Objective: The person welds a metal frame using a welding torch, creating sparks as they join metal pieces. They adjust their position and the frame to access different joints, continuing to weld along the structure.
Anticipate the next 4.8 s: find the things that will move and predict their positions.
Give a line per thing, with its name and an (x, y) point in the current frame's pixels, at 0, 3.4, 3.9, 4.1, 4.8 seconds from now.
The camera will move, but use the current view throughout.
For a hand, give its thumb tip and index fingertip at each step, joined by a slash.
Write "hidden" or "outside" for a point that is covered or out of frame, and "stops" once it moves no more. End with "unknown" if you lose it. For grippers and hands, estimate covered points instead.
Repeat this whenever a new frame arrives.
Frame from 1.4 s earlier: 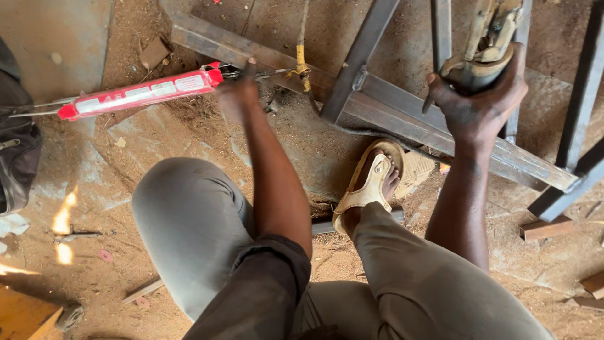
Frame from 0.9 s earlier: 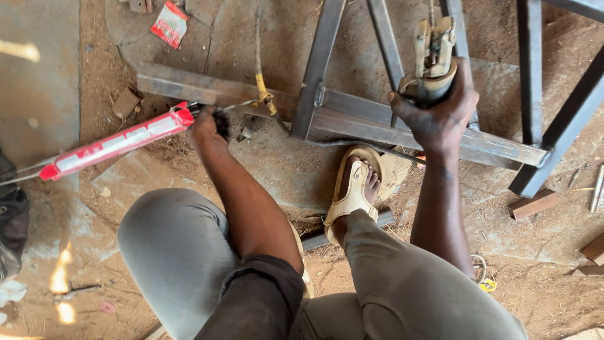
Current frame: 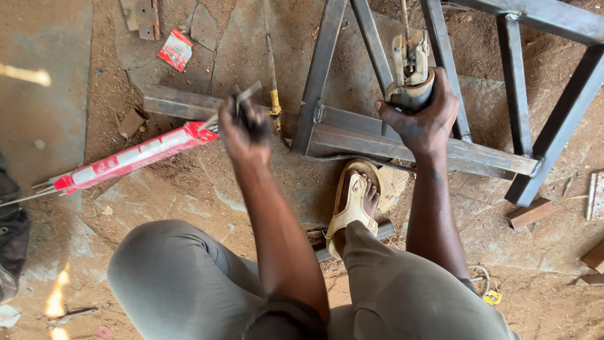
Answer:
welding torch (electrode holder): (412, 76) (446, 84) (401, 71) stops
gray welding rod: (243, 95) hidden outside (263, 28) outside
right hand: (380, 103)/(410, 78) (406, 104)/(442, 81) (372, 99)/(401, 71) (370, 98)/(401, 66) (369, 101)/(400, 70)

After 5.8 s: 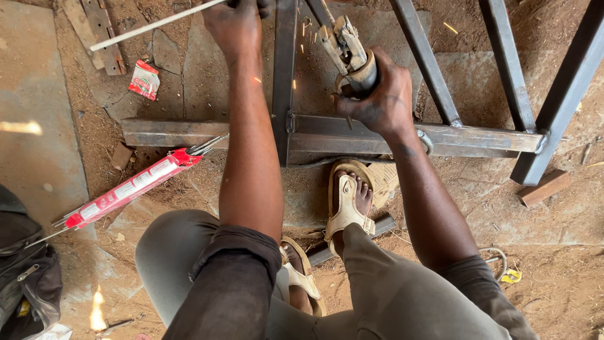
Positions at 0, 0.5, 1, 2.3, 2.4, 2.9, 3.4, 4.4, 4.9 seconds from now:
welding torch (electrode holder): (352, 59) (374, 43) (366, 47) (348, 48) (348, 48) (353, 47) (453, 53) (319, 48) (318, 53)
gray welding rod: (160, 23) (171, 29) (182, 37) (204, 39) (204, 39) (206, 38) (205, 52) (97, 68) (105, 67)
left hand: outside outside outside outside outside outside outside (151, 59)/(130, 72) (153, 57)/(134, 70)
right hand: (335, 95)/(354, 59) (345, 79)/(364, 53) (343, 77)/(358, 54) (333, 87)/(351, 52) (331, 87)/(351, 50) (333, 81)/(357, 46) (399, 81)/(434, 48) (314, 80)/(335, 49) (315, 74)/(336, 48)

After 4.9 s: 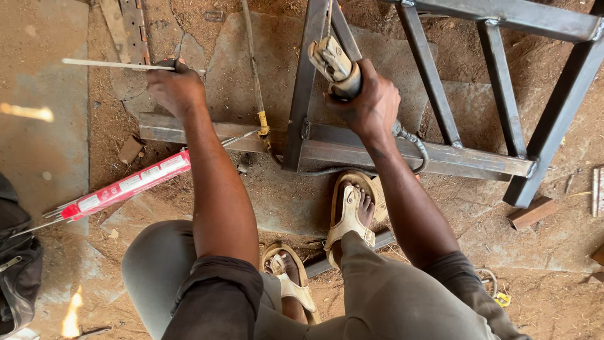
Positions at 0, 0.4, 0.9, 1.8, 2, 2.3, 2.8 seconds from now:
gray welding rod: (133, 66) (135, 66) (138, 72) (157, 109) stops
left hand: (179, 62)/(159, 72) (179, 60)/(160, 72) (180, 62)/(166, 72) (182, 77)/(183, 81) stops
right hand: (332, 88)/(354, 66) (328, 93)/(352, 60) (329, 89)/(351, 63) (327, 96)/(350, 67) (327, 94)/(350, 65) (326, 95)/(351, 66) (328, 100)/(349, 69)

